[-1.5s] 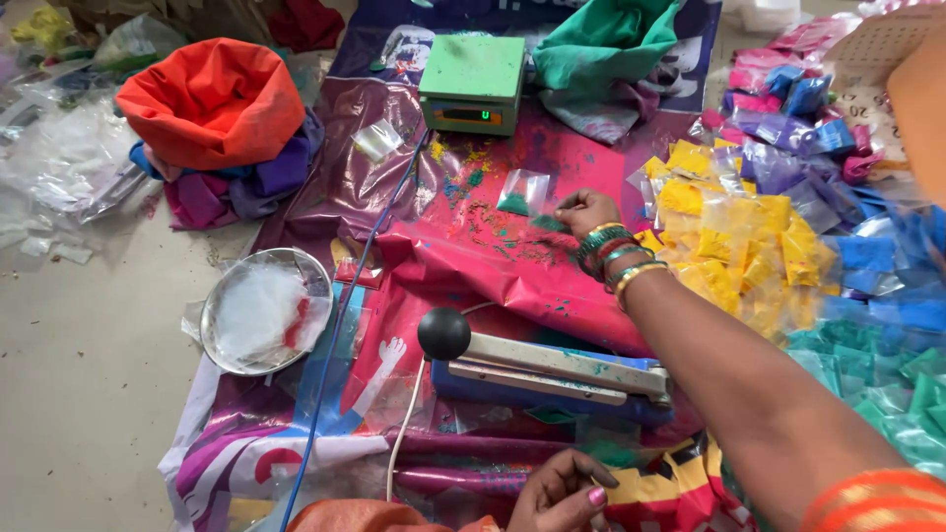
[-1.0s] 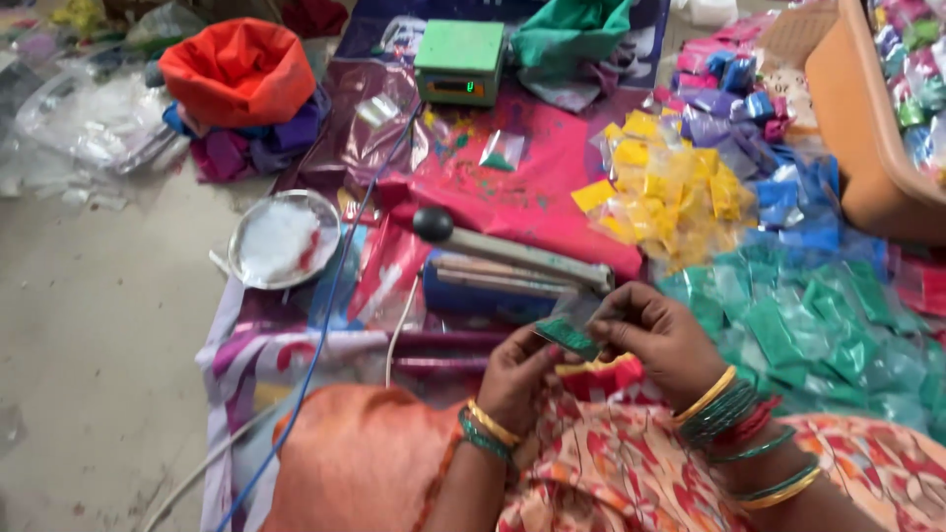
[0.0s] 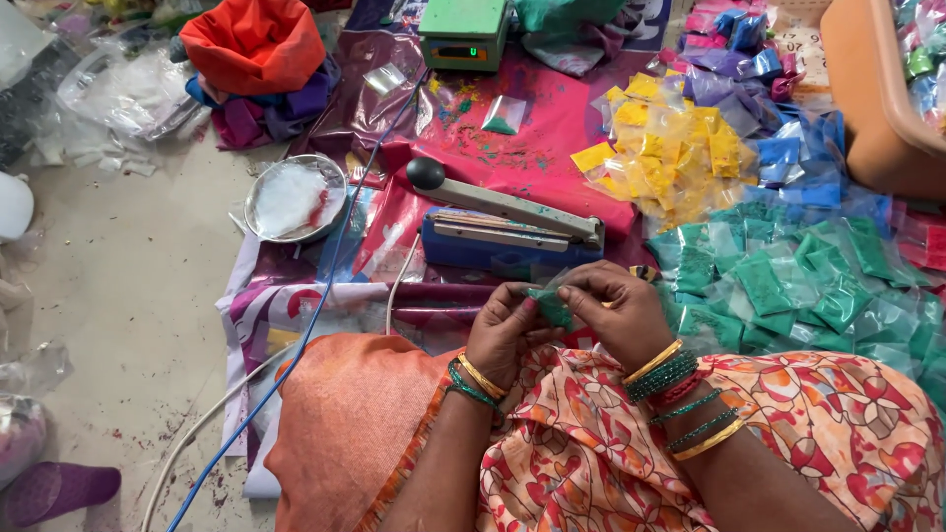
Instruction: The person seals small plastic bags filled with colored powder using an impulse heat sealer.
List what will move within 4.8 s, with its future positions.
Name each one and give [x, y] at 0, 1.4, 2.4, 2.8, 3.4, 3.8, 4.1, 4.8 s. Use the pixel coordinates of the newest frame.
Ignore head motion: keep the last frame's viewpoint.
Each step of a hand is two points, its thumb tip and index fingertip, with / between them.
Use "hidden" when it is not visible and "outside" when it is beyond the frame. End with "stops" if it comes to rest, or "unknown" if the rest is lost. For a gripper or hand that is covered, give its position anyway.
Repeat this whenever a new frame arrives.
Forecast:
small clear bag of green powder: [550, 303] [562, 305] [539, 294] [512, 273] [508, 244] stops
left hand: [533, 301]/[537, 290] [545, 306]/[541, 301] [513, 287]/[507, 290] [471, 284]/[447, 277] [453, 124]/[418, 102] [466, 144]/[423, 128] [445, 156]/[418, 157] [453, 158]/[421, 166]
right hand: [566, 294]/[561, 288] [590, 315]/[584, 304] [544, 317]/[537, 299] [522, 284]/[516, 283] [514, 248]/[511, 246] [517, 244]/[514, 243] [516, 245]/[511, 245] [521, 285]/[514, 267]

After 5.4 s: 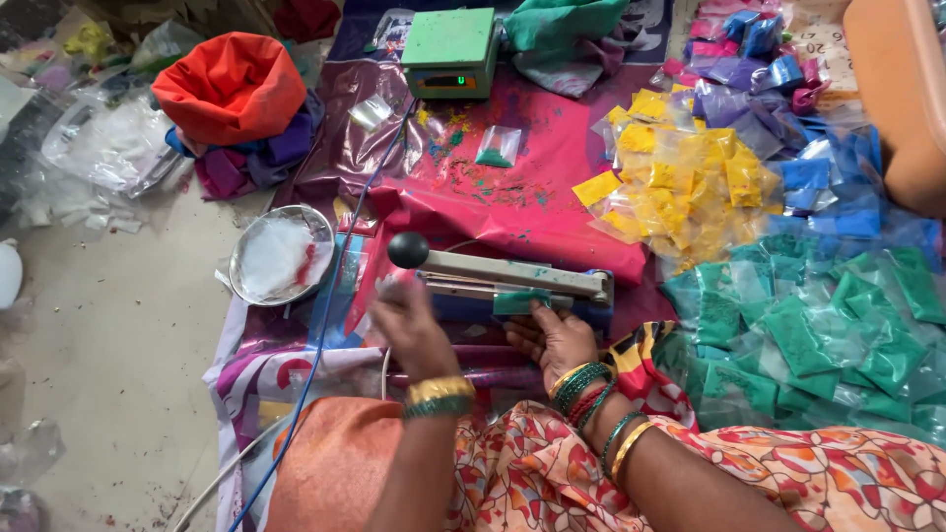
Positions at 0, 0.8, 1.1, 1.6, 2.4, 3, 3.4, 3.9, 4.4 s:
small clear bag of green powder: [522, 299] [525, 305] [516, 335] [526, 355] [545, 359] [541, 361] [540, 375] [560, 355] [796, 308]
left hand: [411, 283]/[401, 283] [501, 307]/[496, 302] [506, 334]/[506, 329] [509, 366]/[508, 366] [522, 367]/[519, 369] [518, 365]/[517, 362] [542, 380]/[541, 370] [540, 376]/[537, 369] [542, 372]/[542, 353]
right hand: [538, 302]/[532, 304] [540, 295]/[536, 289] [525, 333]/[527, 330] [564, 360]/[558, 353] [561, 353]/[567, 358] [562, 352]/[574, 354] [547, 367]/[548, 365] [553, 377]/[550, 366] [765, 309]/[789, 294]

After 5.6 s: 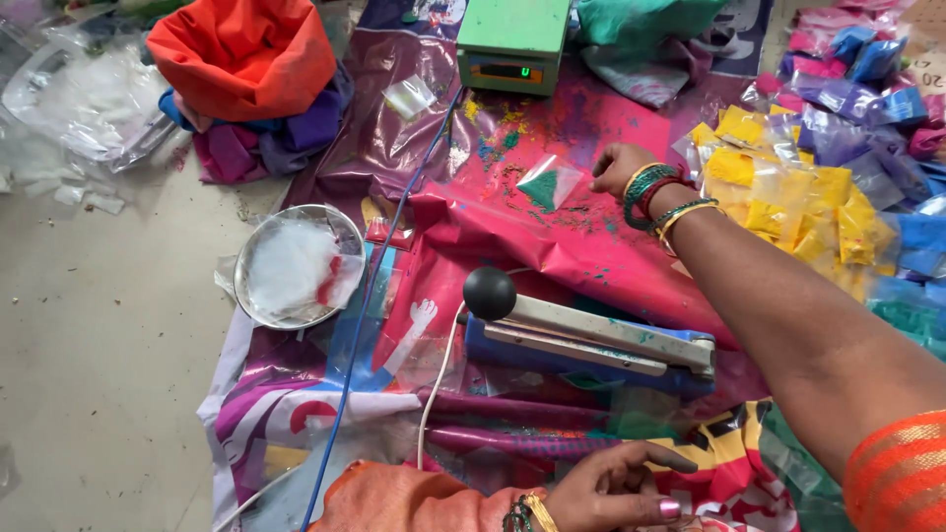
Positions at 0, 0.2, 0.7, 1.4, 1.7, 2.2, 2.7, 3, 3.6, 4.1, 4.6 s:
small clear bag of green powder: [548, 183] [554, 182] [567, 191] [682, 442] [669, 419] [656, 413] [672, 437] [658, 419] [609, 373] [593, 345] [614, 332]
blue impulse heat sealer with grey lever: [585, 349] [585, 349] [585, 349] [585, 349] [585, 349] [585, 349] [585, 349] [585, 349] [585, 349] [585, 349] [615, 322]
left hand: [666, 513]/[685, 475] [679, 522]/[697, 486] [679, 522]/[693, 489] [667, 459]/[667, 427] [652, 443]/[654, 436] [647, 428]/[644, 428] [690, 468]/[682, 459] [652, 425]/[650, 422] [582, 376]/[539, 344] [563, 186]/[531, 153] [549, 227]/[512, 219]
right hand: [592, 183]/[599, 170] [585, 188]/[591, 156] [579, 179]/[585, 171] [727, 461]/[737, 406] [709, 438]/[707, 426] [704, 426]/[698, 419] [696, 430]/[692, 425] [698, 422]/[696, 416] [637, 398]/[625, 393] [614, 365]/[604, 363] [631, 349]/[622, 341]

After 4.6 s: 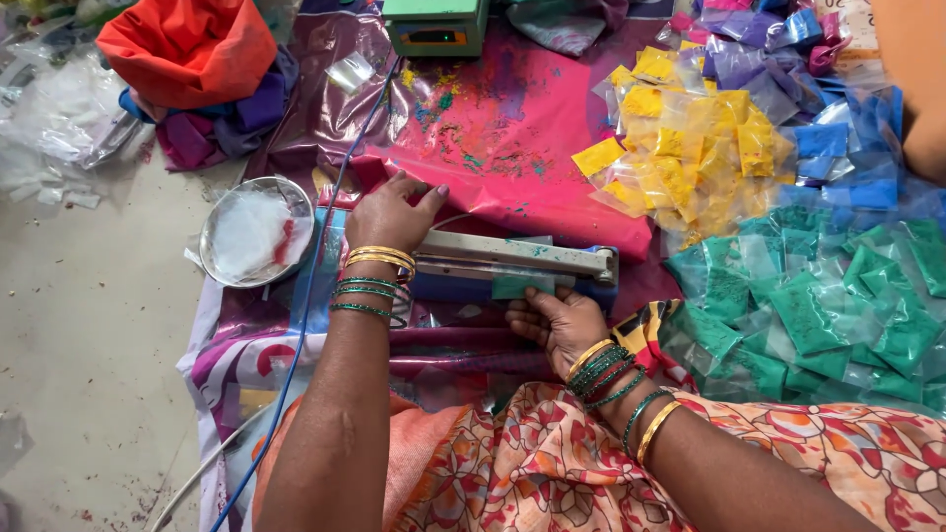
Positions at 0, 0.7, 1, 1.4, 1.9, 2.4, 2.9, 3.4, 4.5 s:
small clear bag of green powder: [523, 279] [527, 277] [527, 277] [529, 279] [540, 287] [519, 295] [514, 346] [514, 378] [544, 370]
left hand: [443, 191]/[419, 189] [425, 198]/[418, 189] [428, 199]/[421, 191] [451, 186]/[414, 174] [496, 298]/[494, 291] [501, 297]/[498, 291] [505, 352]/[503, 344] [498, 370]/[496, 367] [528, 364]/[530, 365]
right hand: [533, 290]/[529, 286] [532, 302]/[528, 304] [534, 314]/[531, 311] [532, 303]/[527, 302] [551, 293]/[537, 302] [542, 298]/[532, 299] [536, 342]/[533, 339] [537, 385]/[532, 371] [573, 343]/[574, 340]

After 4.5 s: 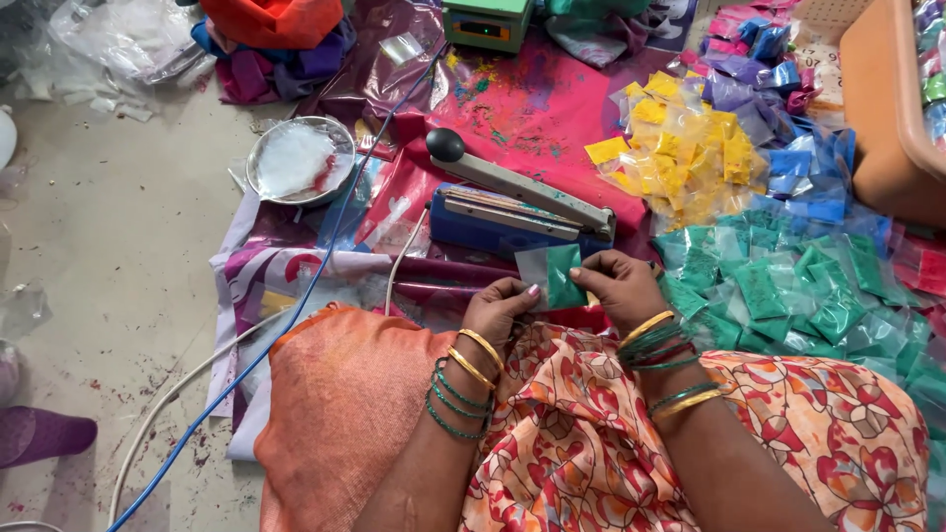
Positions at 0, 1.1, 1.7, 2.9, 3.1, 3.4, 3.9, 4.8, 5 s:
small clear bag of green powder: [553, 276] [739, 250] [770, 231] stops
small clear bag of green powder: hidden [517, 336] [518, 325] [537, 311] [538, 311] [542, 307] [538, 302] [533, 279] [526, 267]
left hand: [533, 288]/[534, 290] [591, 436]/[561, 399] [567, 366]/[539, 361] [525, 299]/[519, 290] [529, 298]/[526, 292] [530, 301]/[521, 301] [525, 283]/[520, 288] [508, 274]/[507, 276] [494, 278]/[465, 264]
right hand: [576, 272]/[576, 271] [754, 253]/[737, 251] [543, 336]/[553, 315] [569, 298]/[565, 288] [567, 295]/[564, 287] [557, 291]/[558, 288] [560, 290]/[557, 283] [556, 290]/[548, 284] [552, 273]/[547, 273]

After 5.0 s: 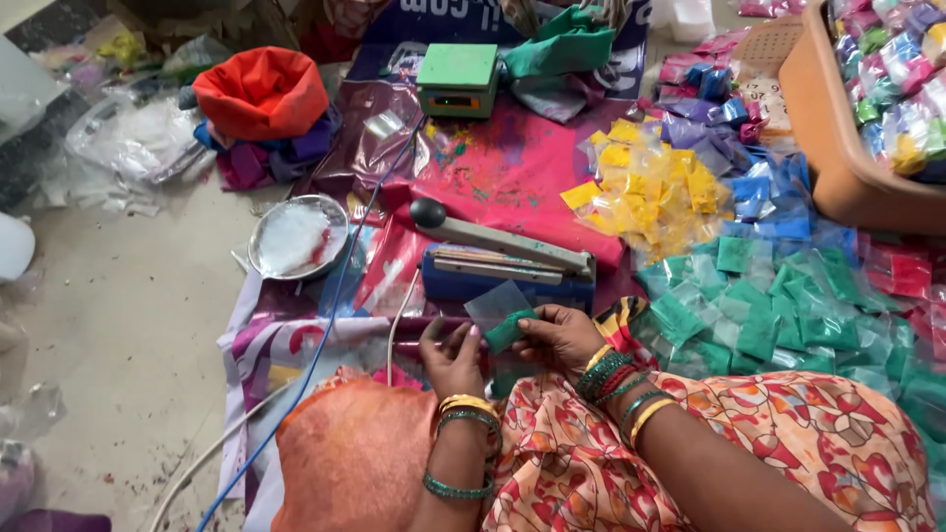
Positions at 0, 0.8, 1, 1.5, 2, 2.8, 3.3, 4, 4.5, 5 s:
small clear bag of green powder: [501, 318] [504, 277] [509, 272] [510, 269] [507, 272] [510, 285] [509, 298] [494, 324] [515, 339] [526, 331]
left hand: [473, 330]/[445, 318] [449, 157]/[430, 124] [446, 179]/[425, 159] [423, 197]/[423, 185] [442, 193]/[411, 181] [477, 284]/[475, 287] [490, 295]/[487, 295] [480, 321]/[478, 324] [496, 330]/[495, 331] [519, 340]/[516, 340]
right hand: [527, 320]/[524, 320] [519, 281]/[518, 277] [522, 277]/[521, 273] [522, 275]/[521, 275] [529, 290]/[527, 298] [526, 285]/[519, 290] [523, 281]/[519, 277] [543, 298]/[538, 304] [530, 338]/[526, 333] [542, 320]/[558, 298]

